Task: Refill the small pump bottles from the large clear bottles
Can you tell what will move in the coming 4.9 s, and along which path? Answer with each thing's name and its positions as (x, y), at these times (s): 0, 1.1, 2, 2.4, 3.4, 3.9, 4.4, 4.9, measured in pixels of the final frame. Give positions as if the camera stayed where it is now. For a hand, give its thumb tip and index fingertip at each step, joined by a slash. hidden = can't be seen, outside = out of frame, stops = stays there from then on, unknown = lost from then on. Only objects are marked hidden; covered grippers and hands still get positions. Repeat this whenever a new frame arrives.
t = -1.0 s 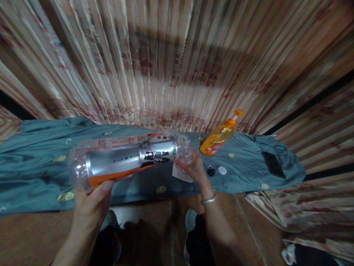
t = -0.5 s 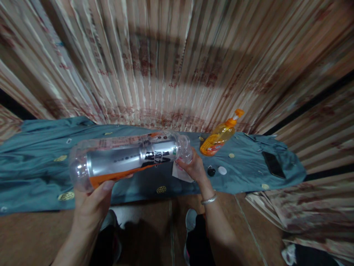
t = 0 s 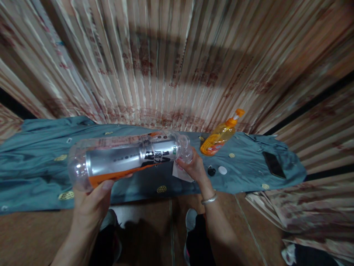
left hand: (116, 175)/(99, 148) (115, 175)/(107, 157) (114, 175)/(103, 154) (115, 175)/(101, 151) (111, 183)/(88, 149) (113, 182)/(105, 162) (113, 181)/(102, 159) (112, 180)/(101, 159)

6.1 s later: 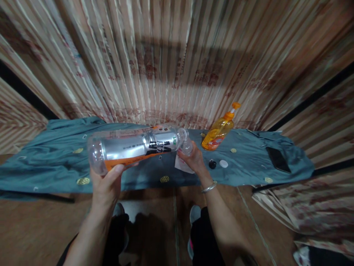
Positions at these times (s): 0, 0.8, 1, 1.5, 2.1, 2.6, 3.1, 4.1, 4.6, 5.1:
left hand: (125, 163)/(108, 143) (124, 162)/(114, 146) (124, 161)/(115, 146) (122, 161)/(108, 142) (121, 159)/(109, 140) (120, 162)/(113, 147) (118, 163)/(104, 142) (118, 166)/(109, 144) (118, 164)/(104, 142) (118, 166)/(102, 142)

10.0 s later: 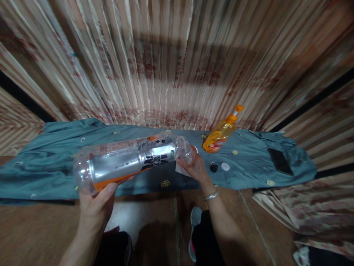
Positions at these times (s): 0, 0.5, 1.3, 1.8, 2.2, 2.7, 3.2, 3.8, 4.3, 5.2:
left hand: (119, 178)/(104, 155) (119, 178)/(97, 153) (122, 179)/(102, 153) (124, 179)/(101, 150) (123, 178)/(92, 149) (123, 180)/(104, 153) (119, 183)/(104, 157) (116, 183)/(97, 154) (116, 182)/(102, 156) (114, 185)/(110, 167)

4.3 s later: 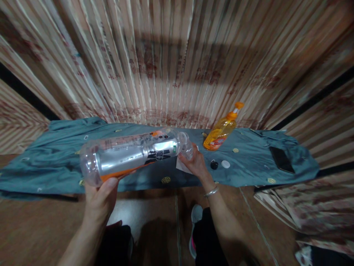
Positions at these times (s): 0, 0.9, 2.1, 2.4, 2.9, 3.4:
left hand: (118, 174)/(105, 150) (116, 177)/(113, 161) (118, 179)/(106, 155) (114, 180)/(101, 154) (116, 178)/(99, 151) (116, 178)/(105, 156)

